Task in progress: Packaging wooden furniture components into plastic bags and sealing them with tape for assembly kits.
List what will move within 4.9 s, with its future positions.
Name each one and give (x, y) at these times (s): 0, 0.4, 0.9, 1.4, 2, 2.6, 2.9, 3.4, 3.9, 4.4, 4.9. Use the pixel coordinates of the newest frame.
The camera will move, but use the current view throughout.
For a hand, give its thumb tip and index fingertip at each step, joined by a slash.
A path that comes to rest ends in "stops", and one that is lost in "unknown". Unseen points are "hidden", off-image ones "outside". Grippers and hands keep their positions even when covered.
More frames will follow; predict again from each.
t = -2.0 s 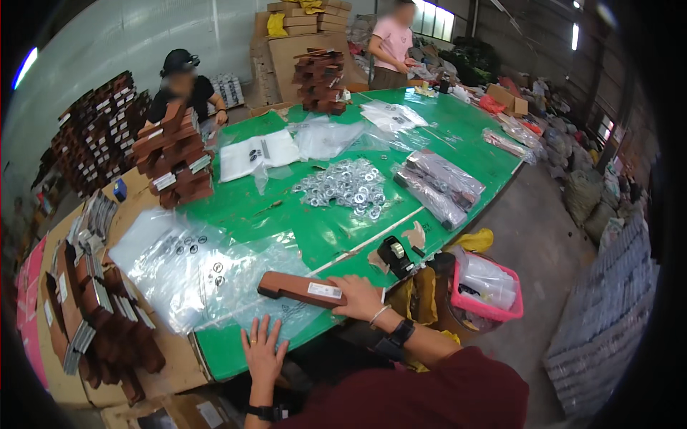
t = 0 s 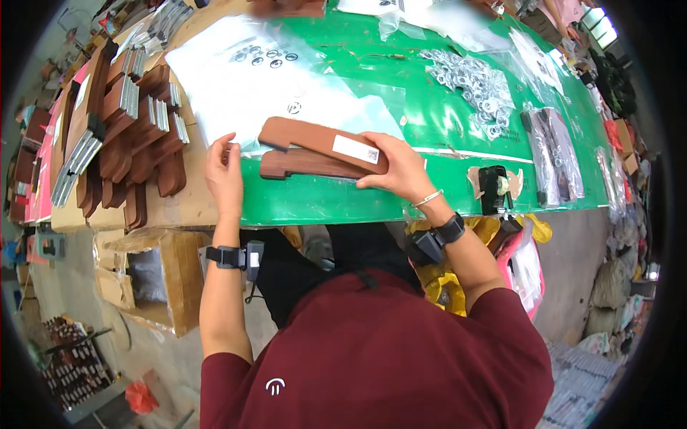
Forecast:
brown wooden leg with white label: (324, 144) (389, 105) (407, 107) (328, 112) (335, 158) (422, 95) (415, 116) (428, 113) (432, 125) stops
second brown wooden leg: (311, 165) (311, 165) (311, 165) (311, 165) (330, 173) (414, 103) (408, 123) (417, 116) (424, 134) (424, 134) (417, 132)
small translucent plastic sheet: hidden (361, 125) (387, 131) (351, 171) (331, 177) (425, 131) (415, 134) (417, 116) (451, 153) stops
clear plastic bag with printed symbols: (306, 109) (306, 109) (306, 109) (306, 109) (306, 109) (312, 110) (308, 110) (296, 116) (300, 147) (324, 183) (282, 178)
left hand: (237, 148)/(234, 137) (338, 130)/(330, 100) (344, 144)/(341, 137) (340, 203)/(355, 190) (255, 143)/(257, 132) (354, 150)/(345, 138) (348, 150)/(340, 143) (317, 149)/(309, 148) (339, 189)/(324, 178) (286, 180)/(286, 176) (230, 184)/(232, 179)
right hand: (360, 186)/(365, 135) (399, 165)/(418, 127) (403, 162)/(426, 125) (368, 158)/(373, 105) (367, 179)/(356, 141) (420, 135)/(443, 109) (415, 147)/(434, 118) (403, 133)/(418, 120) (340, 176)/(345, 180) (366, 169)/(378, 178) (385, 162)/(378, 141)

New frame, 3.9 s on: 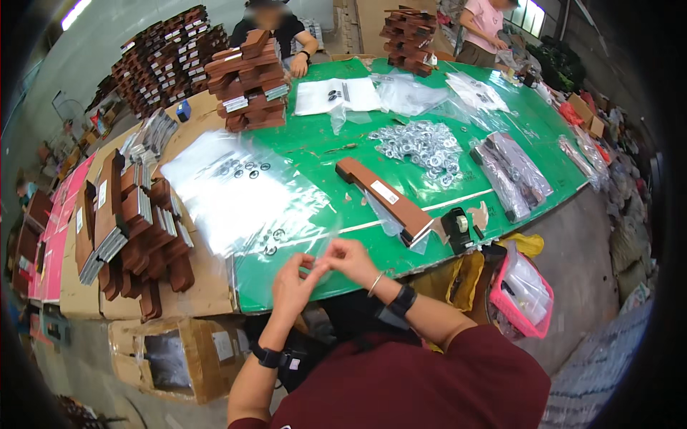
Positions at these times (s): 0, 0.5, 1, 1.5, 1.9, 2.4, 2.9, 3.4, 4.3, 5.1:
brown wooden leg with white label: (385, 197) (385, 197) (385, 197) (382, 197) (361, 203) (359, 194) (384, 214) (350, 256) (313, 225) (315, 241)
small translucent plastic sheet: (385, 219) (385, 219) (385, 219) (381, 218) (359, 178) (351, 176) (380, 187) hidden hidden hidden
clear plastic bag with printed symbols: (281, 238) (305, 262) (271, 262) (278, 264) (286, 261) (290, 267) (297, 224) (308, 227) (317, 222) (322, 243)
left hand: (322, 268)/(308, 262) (277, 268)/(277, 265) (232, 276)/(234, 272) (241, 282)/(241, 274) (263, 283)/(251, 262) (275, 247)/(261, 221) (281, 200)/(272, 183) (340, 233)/(339, 207) (366, 282)/(378, 263) (326, 322)/(329, 299)
right hand: (321, 258)/(326, 261) (343, 248)/(354, 253) (353, 237)/(346, 222) (384, 213)/(401, 204) (366, 224)/(380, 191) (373, 212)/(372, 178) (403, 248)/(400, 203) (366, 279)/(364, 236) (350, 248)/(335, 229) (325, 268)/(326, 245)

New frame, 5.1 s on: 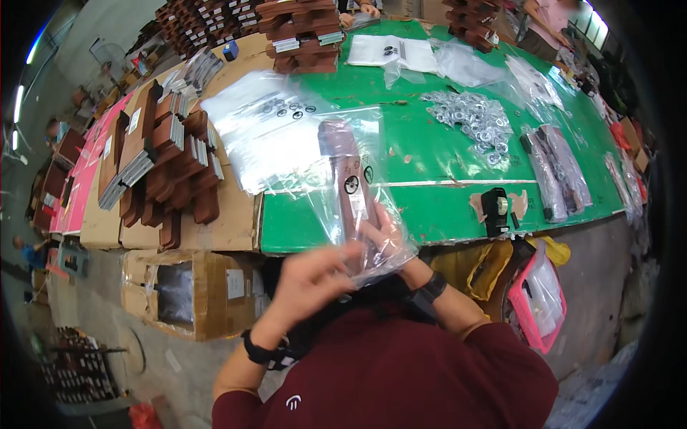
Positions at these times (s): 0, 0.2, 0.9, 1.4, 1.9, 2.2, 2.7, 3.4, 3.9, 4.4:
brown wooden leg with white label: (350, 193) (342, 200) (347, 202) (339, 216) (333, 217) (334, 223) (308, 194) (326, 175) (326, 175) (334, 201)
second brown wooden leg: hidden hidden hidden hidden hidden hidden hidden (325, 190) (327, 189) (336, 212)
clear plastic bag with printed symbols: (357, 193) (349, 197) (350, 207) (341, 222) (335, 228) (341, 239) (329, 219) (349, 191) (352, 178) (341, 174)
left hand: (345, 279)/(353, 255) (281, 202)/(272, 187) (283, 209)/(285, 198) (297, 197)/(297, 189) (311, 197)/(309, 192) (340, 230)/(340, 226) (294, 180)/(303, 181) (324, 208)/(328, 207) (274, 218)/(276, 204) (217, 193)/(231, 188)
right hand: (355, 223)/(360, 200) (351, 229)/(356, 200) (360, 229)/(360, 197) (350, 246)/(352, 210) (349, 249)/(346, 216) (356, 258)/(354, 221) (383, 261)/(373, 228) (426, 206)/(427, 193) (443, 147)/(442, 155) (438, 76)/(442, 71)

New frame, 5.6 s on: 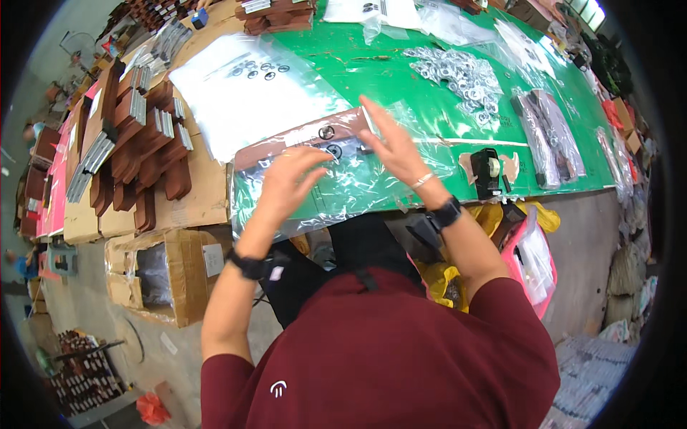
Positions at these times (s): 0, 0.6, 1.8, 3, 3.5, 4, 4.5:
clear plastic bag with printed symbols: (333, 172) (342, 164) (348, 163) (350, 160) (339, 165) (344, 163) (331, 167)
small packet of metal washers: hidden hidden (469, 92) (426, 145) hidden hidden hidden
left hand: (324, 173)/(328, 157) (379, 157)/(384, 140) (387, 158)/(388, 135) (425, 129)/(432, 125) (441, 149)/(452, 138) (363, 174)/(372, 164) (371, 190)/(380, 180)
right hand: (363, 134)/(365, 101) (399, 107)/(407, 88) (461, 99)/(465, 94) (420, 143)/(415, 138) (399, 160)/(384, 151) (436, 119)/(424, 124) (373, 154)/(352, 108)

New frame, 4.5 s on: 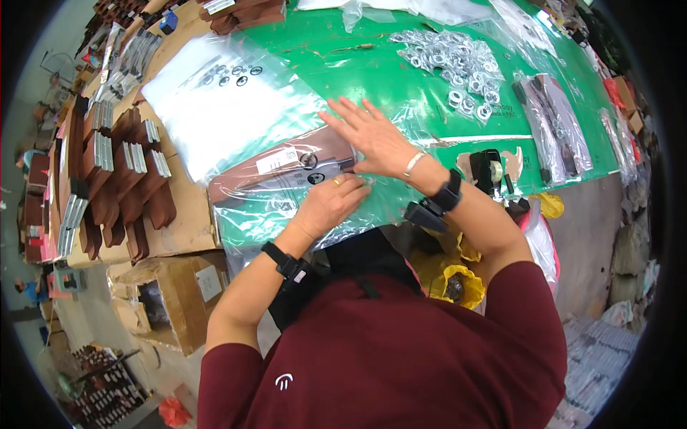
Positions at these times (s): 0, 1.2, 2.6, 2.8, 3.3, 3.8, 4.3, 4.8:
second brown wooden leg: (283, 182) (282, 180) (271, 185) (268, 184) hidden hidden hidden hidden
clear plastic bag with printed symbols: (313, 180) (316, 179) (282, 193) (283, 193) (286, 194) (294, 191) (300, 187) (294, 186)
left hand: (359, 199)/(368, 189) (365, 164)/(373, 152) (310, 131)/(300, 97) (308, 137)/(304, 101) (319, 151)/(326, 139) (331, 168)/(324, 136) (317, 170)/(324, 134) (311, 170)/(322, 141)
right hand: (359, 159)/(329, 113) (399, 116)/(404, 115) (322, 152)/(323, 146) (322, 167)/(319, 154) (319, 192)/(307, 171) (347, 226)/(337, 208) (374, 195)/(384, 192) (369, 179)/(358, 172)

